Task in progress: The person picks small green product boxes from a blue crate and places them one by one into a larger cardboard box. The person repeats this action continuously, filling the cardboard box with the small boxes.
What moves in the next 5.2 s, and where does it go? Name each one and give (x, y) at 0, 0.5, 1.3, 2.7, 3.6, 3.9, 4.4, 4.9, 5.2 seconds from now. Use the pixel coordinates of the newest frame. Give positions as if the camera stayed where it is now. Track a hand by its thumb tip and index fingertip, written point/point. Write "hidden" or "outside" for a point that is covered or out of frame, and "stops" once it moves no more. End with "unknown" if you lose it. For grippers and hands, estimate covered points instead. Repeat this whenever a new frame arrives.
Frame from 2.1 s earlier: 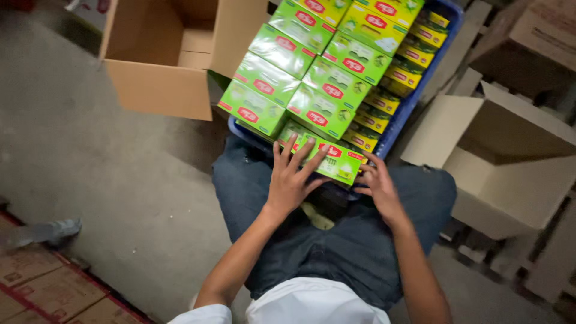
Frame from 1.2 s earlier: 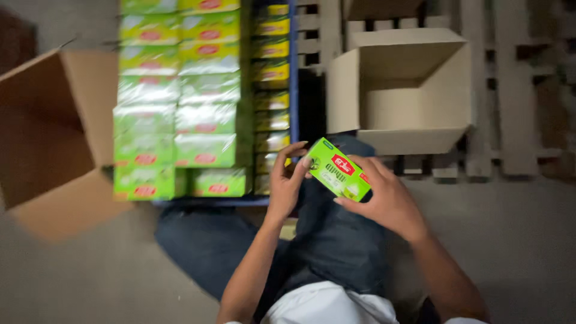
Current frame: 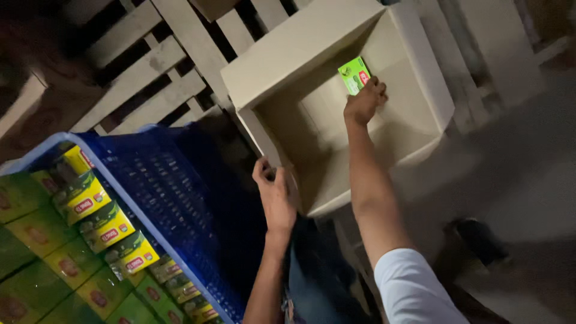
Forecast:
small green tea box: outside outside outside outside outside outside outside (322, 138) (341, 109)
left hand: (290, 180)/(283, 168) (284, 191)/(282, 189) (285, 191)/(284, 185) outside outside outside outside (290, 256)/(254, 229) (300, 187)/(274, 159)
right hand: (351, 97)/(376, 80) (343, 83)/(362, 87) (340, 87)/(348, 92) (247, 274)/(230, 260) (441, 286)/(443, 265) (308, 318)/(296, 300) outside/(271, 310) (343, 154)/(355, 140) (346, 104)/(345, 117)

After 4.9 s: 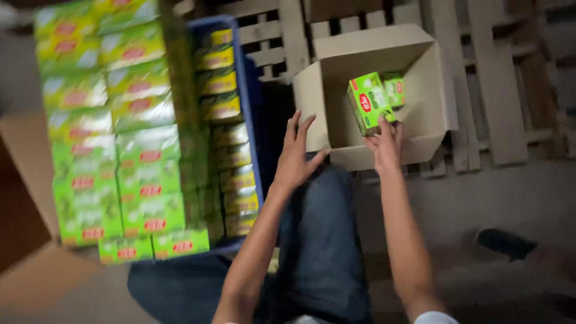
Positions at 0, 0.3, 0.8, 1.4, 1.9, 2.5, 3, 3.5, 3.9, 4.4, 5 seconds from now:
small green tea box: (370, 103) (381, 111) (380, 102) (377, 102) (374, 103) (374, 103) (376, 100) (371, 100) (379, 113) stops
small green tea box: (90, 225) (90, 225) (90, 225) (90, 225) (90, 225) (90, 225) (90, 225) (90, 225) (90, 225) (90, 225) (268, 161)
left hand: (328, 149)/(314, 115) (341, 129)/(329, 105) (334, 135)/(329, 106) (330, 138)/(326, 111) (327, 137)/(323, 111) (329, 135)/(326, 109) (327, 134)/(324, 108) (324, 133)/(319, 108) (321, 160)/(315, 137) (211, 280)/(197, 258) (269, 165)/(249, 146)
right hand: (382, 116)/(391, 118) (386, 110)/(381, 122) (383, 110)/(384, 116) (385, 109)/(386, 114) (382, 110)/(374, 120) (382, 112)/(379, 115) (380, 109)/(369, 113) (374, 111)/(378, 115) (346, 119)/(337, 113) (283, 158)/(281, 139) (387, 234)/(391, 227)

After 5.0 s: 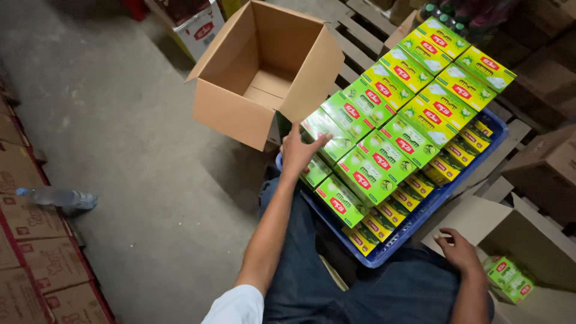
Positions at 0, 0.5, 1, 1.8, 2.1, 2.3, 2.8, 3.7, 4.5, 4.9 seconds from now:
small green tea box: (327, 135) (225, 149) (210, 190) (367, 157) (401, 140) (416, 130) (409, 125) (409, 124) (405, 124) (402, 130)
left hand: (329, 136)/(308, 123) (214, 160)/(198, 164) (194, 213)/(163, 206) (374, 162)/(343, 142) (405, 143)/(380, 117) (402, 136)/(388, 114) (384, 155)/(382, 126) (384, 162)/(381, 132) stops
right hand: (434, 235)/(438, 230) (403, 189)/(405, 182) (331, 167)/(327, 155) (375, 189)/(388, 150) (408, 168)/(413, 138) (419, 151)/(430, 126) (403, 138)/(417, 125) (402, 138)/(410, 118) (422, 130)/(427, 144) (421, 139)/(412, 146)

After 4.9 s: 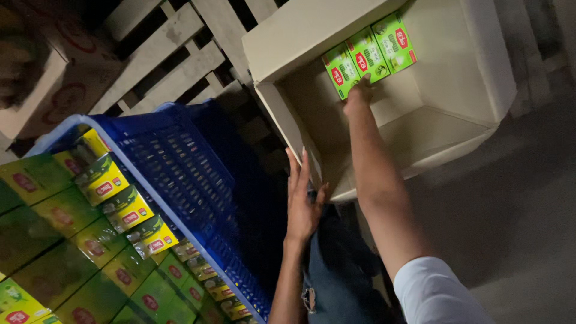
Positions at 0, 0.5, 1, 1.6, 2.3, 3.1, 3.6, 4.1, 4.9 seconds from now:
small green tea box: outside outside outside outside outside outside (274, 323) (350, 94) (327, 86)
left hand: (328, 187)/(306, 150) (325, 185)/(305, 149) (321, 187)/(302, 146) outside outside outside outside (314, 165)/(272, 139) (310, 158)/(282, 132)
right hand: (371, 75)/(364, 84) (378, 75)/(356, 78) (387, 59)/(379, 68) (277, 171)/(273, 148) (287, 231)/(292, 203) (282, 312)/(269, 290) (318, 266)/(307, 239) (364, 106)/(374, 97) (343, 85)/(359, 103)

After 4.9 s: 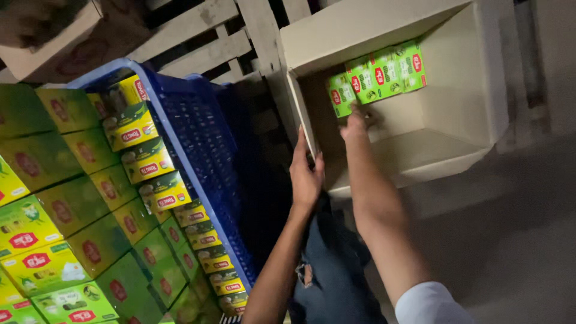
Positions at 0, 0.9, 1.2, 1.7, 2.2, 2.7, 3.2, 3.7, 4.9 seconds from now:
small green tea box: (342, 95) (336, 92) (340, 92) (345, 91) (343, 93) (346, 82) stops
left hand: (321, 154)/(301, 125) (324, 158)/(303, 130) (326, 158)/(305, 131) (325, 158)/(308, 129) (325, 160)/(307, 131) (328, 156)/(306, 132) (304, 265)/(287, 233) outside outside
right hand: (357, 97)/(366, 117) (334, 97)/(340, 107) (333, 122)/(346, 103) (327, 99)/(342, 105) (333, 94)/(337, 103) (343, 114)/(355, 116) (315, 167)/(309, 152) (272, 190)/(266, 175) (269, 197)/(265, 189)

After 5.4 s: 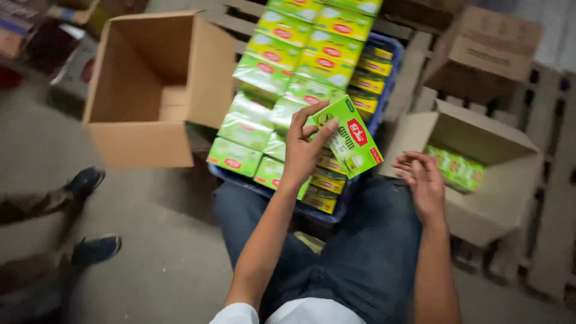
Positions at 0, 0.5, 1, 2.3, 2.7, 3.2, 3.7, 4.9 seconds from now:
small green tea box: (347, 136) (441, 151) (459, 153) (401, 154) (404, 154) (415, 148) stops
left hand: (339, 124)/(328, 103) (432, 140)/(424, 123) (430, 160)/(417, 135) (419, 172)/(421, 149) (414, 174)/(419, 149) (414, 175)/(419, 150) (411, 176)/(415, 151) (403, 180)/(406, 155)
right hand: (415, 162)/(409, 153) (429, 179)/(434, 163) (448, 170)/(453, 178) (389, 171)/(389, 180) (396, 176)/(393, 179) (393, 162)/(399, 159) (413, 173)/(405, 179) (444, 182)/(444, 195)

